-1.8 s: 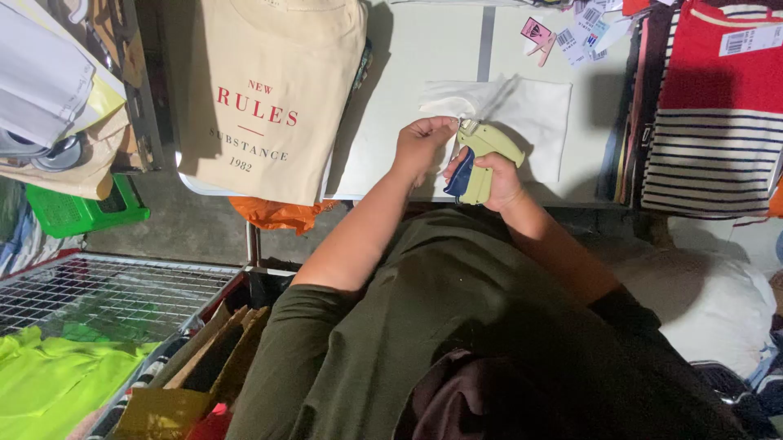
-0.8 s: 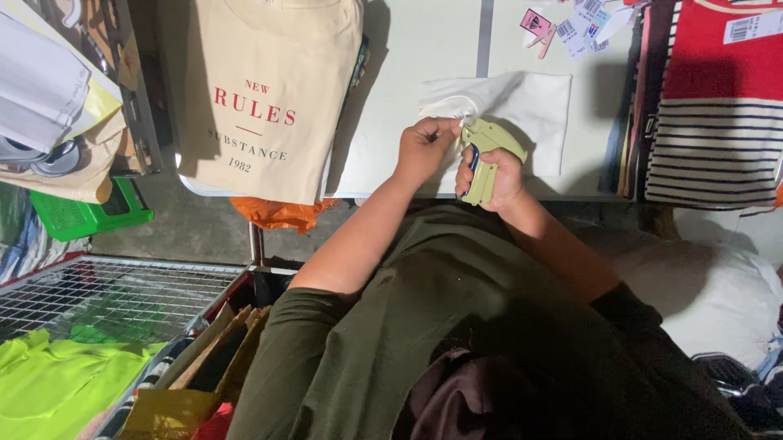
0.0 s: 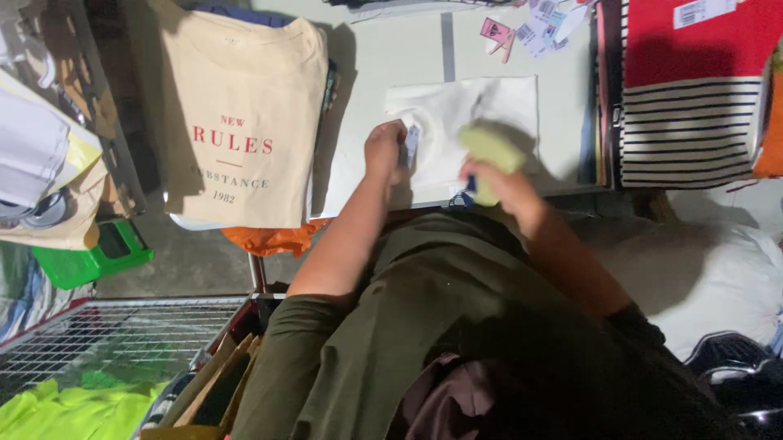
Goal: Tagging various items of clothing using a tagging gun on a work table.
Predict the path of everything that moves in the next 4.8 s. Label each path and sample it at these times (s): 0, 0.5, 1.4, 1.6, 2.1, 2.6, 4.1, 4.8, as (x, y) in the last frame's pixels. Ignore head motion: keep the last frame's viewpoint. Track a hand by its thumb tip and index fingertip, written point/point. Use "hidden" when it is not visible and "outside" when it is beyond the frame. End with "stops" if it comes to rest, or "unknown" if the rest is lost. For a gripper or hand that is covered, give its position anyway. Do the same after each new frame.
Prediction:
pale green tagging gun: (492, 156) (554, 82) (530, 99) stops
folded white shirt: (462, 128) (465, 127) (454, 125) (447, 130) (486, 131) (680, 122) (640, 119) (646, 110)
white barcode tag: (411, 142) (413, 136) (407, 139) (407, 136) (436, 117) hidden (734, 23) (734, 23)
left hand: (398, 126)/(403, 130) (428, 145)/(395, 123) (428, 159)/(407, 155) (419, 155)/(385, 135) (445, 133)/(451, 101) (681, 66)/outside (620, 103)/(605, 73) (677, 150)/(707, 112)
right hand: (468, 166)/(464, 150) (539, 111)/(572, 81) (508, 133)/(519, 123) (500, 135)/(509, 135) (535, 182)/(532, 142) (661, 210)/(684, 170) (710, 190)/(692, 195) (675, 152)/(712, 129)

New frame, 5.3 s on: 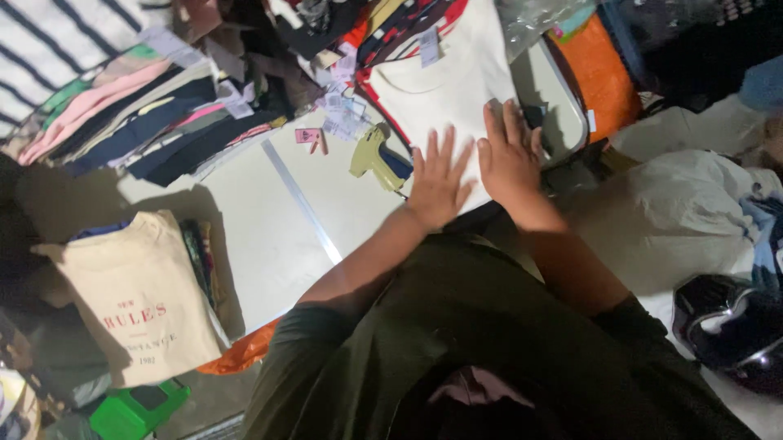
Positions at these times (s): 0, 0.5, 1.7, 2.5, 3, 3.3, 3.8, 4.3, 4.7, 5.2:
cream NEW RULES T-shirt: (132, 303) (132, 303) (132, 303) (134, 362) (174, 317) (209, 283) (275, 232) (309, 229) (313, 224) (289, 233)
left hand: (473, 182)/(466, 140) (377, 237)/(371, 220) (198, 387)/(194, 393) (171, 407)/(166, 398) (181, 373)/(194, 344) (163, 336)/(176, 320) (257, 303)/(249, 297) (298, 294)/(286, 288) (290, 297)/(280, 296) (310, 279)/(279, 257)
right hand: (477, 145)/(489, 108) (444, 156)/(434, 132) (293, 321)/(282, 305) (178, 401)/(179, 391) (188, 337)/(170, 307) (238, 308)/(213, 266) (323, 218)/(305, 194) (344, 213)/(322, 186) (330, 223)/(318, 196) (328, 237)/(318, 206)

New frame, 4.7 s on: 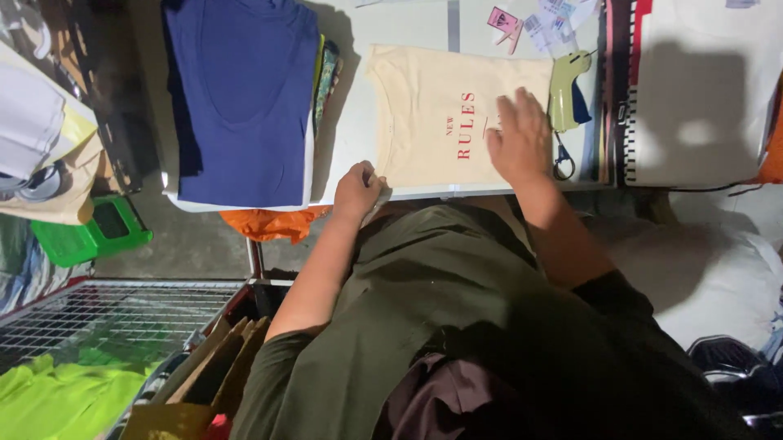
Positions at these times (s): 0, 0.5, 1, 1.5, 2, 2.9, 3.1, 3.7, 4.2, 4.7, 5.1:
pale green tagging gun: (568, 88) (568, 88) (568, 88) (568, 88) (568, 88) (568, 88) (553, 69) (562, 48) (503, 125) (415, 174) (390, 182)
cream NEW RULES T-shirt: (462, 120) (433, 114) stops
white barcode tag: hidden hidden hidden hidden outside (459, 113) (451, 121) (419, 134) (401, 144) (367, 160) (348, 165)
left hand: (383, 179)/(369, 172) (428, 173)/(421, 130) (436, 180)/(416, 135) (438, 179)/(411, 137) (437, 181)/(408, 135) (457, 113)/(451, 125) (445, 118)/(450, 117) (412, 132)/(408, 130) (396, 138)/(391, 132) (359, 153)/(354, 148) (338, 160)/(333, 155)
right hand: (493, 129)/(506, 94) (472, 143)/(485, 105) (526, 56)/(527, 47) (524, 20)/outside outside (525, 106)/(541, 72) (523, 108)/(567, 55) (551, 79)/(577, 43) (495, 143)/(479, 113) (402, 190)/(389, 178) (381, 194)/(369, 184)

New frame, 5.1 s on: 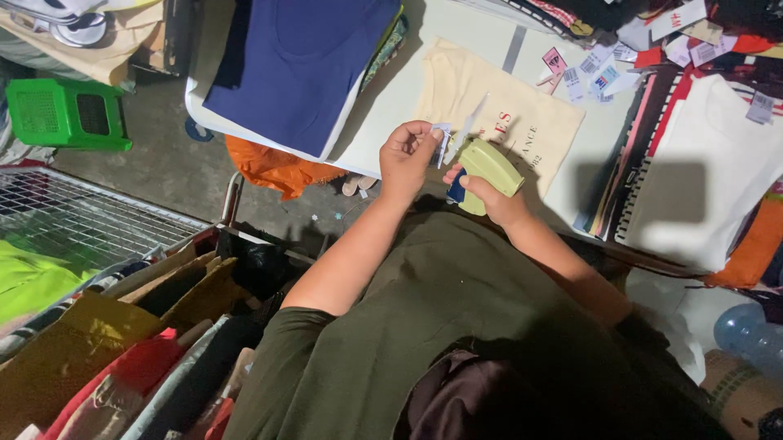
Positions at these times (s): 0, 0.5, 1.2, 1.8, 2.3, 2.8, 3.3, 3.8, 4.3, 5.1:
pale green tagging gun: (485, 172) (470, 173) (474, 173) (500, 169) (496, 160) (494, 160) (492, 161) (493, 162) (491, 163) (493, 169)
cream NEW RULES T-shirt: (497, 120) (497, 120) (497, 120) (518, 138) (518, 146) stops
white barcode tag: (442, 143) (435, 136) (445, 151) (468, 151) (461, 146) (460, 146) (458, 148) (457, 151) (457, 151) (461, 156)
left hand: (435, 135)/(432, 129) (425, 141)/(426, 135) (437, 149)/(439, 143) (447, 123)/(439, 118) (451, 127)/(447, 117) (452, 128)/(451, 121) (451, 129)/(450, 121) (456, 134)/(459, 125) (455, 132)/(457, 125) (459, 141)/(460, 138)
right hand: (466, 182)/(457, 168) (459, 177)/(448, 173) (454, 182)/(450, 178) (483, 177)/(476, 170) (480, 165)/(469, 162) (477, 166)/(467, 161) (475, 168)/(465, 163) (479, 167)/(465, 164) (477, 168)/(464, 165) (480, 173)/(463, 171)

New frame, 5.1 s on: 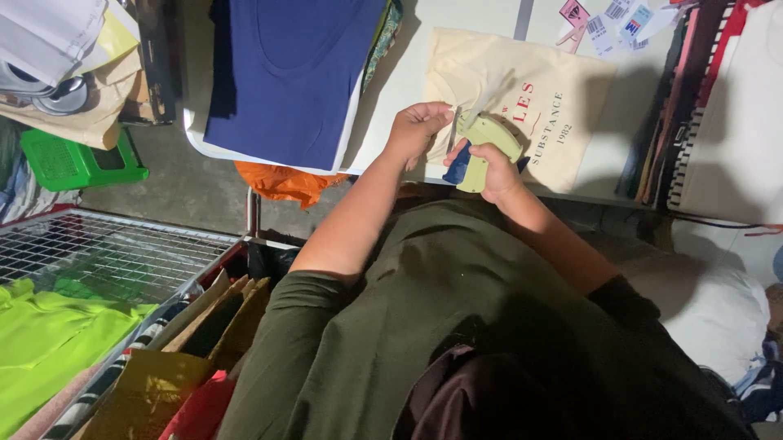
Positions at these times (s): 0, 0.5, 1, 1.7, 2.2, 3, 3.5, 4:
pale green tagging gun: (486, 145) (487, 145) (489, 144) (481, 140) (572, 136) (634, 114) (617, 120) (617, 120)
cream NEW RULES T-shirt: (519, 109) (515, 111) (516, 110) (513, 111) (509, 122) (523, 122) (515, 122) (484, 113)
white barcode tag: (453, 132) (455, 135) (454, 138) (445, 129) (435, 130) (457, 128) (454, 117) (414, 80)
left hand: (449, 116)/(450, 112) (450, 118)/(454, 116) (451, 117)/(456, 114) (447, 108)/(450, 101) (431, 95)/(426, 99) (444, 106)/(423, 95) (466, 132)/(455, 121) (425, 106)/(425, 69)
right hand: (476, 147)/(458, 149) (475, 151)/(454, 150) (478, 145)/(465, 152) (479, 138)/(457, 142) (542, 160)/(566, 125) (608, 136)/(657, 116) (561, 147)/(603, 129) (542, 143)/(547, 134)

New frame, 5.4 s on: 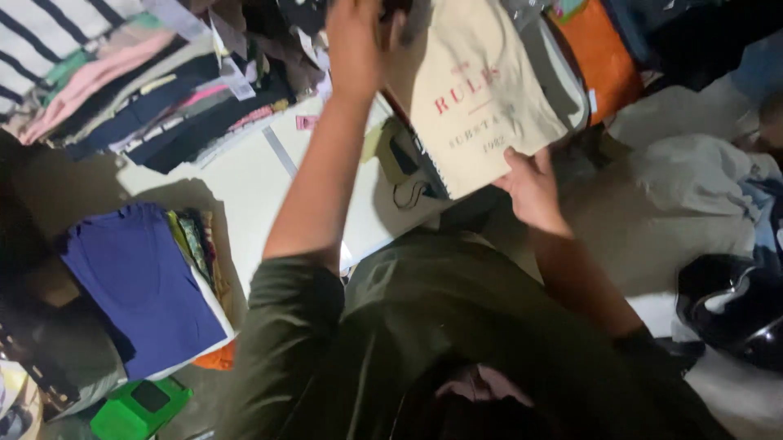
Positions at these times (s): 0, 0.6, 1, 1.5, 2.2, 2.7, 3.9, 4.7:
cream NEW RULES T-shirt: (471, 88) (469, 81) (459, 78) (459, 70) (447, 61) (447, 61) (459, 88) (460, 86)
left hand: (388, 16)/outside (477, 124)/(465, 76) (506, 144)/(500, 82) (503, 158)/(500, 89) (503, 157)/(496, 87) (500, 141)/(464, 76) (488, 183)/(462, 101) (454, 218)/(433, 163)
right hand: (507, 150)/(517, 122) (544, 114)/(546, 100) (537, 59)/(521, 65) outside (441, 12)/outside (463, 48)/(463, 16) (549, 127)/(551, 133) (466, 137)/(492, 85)

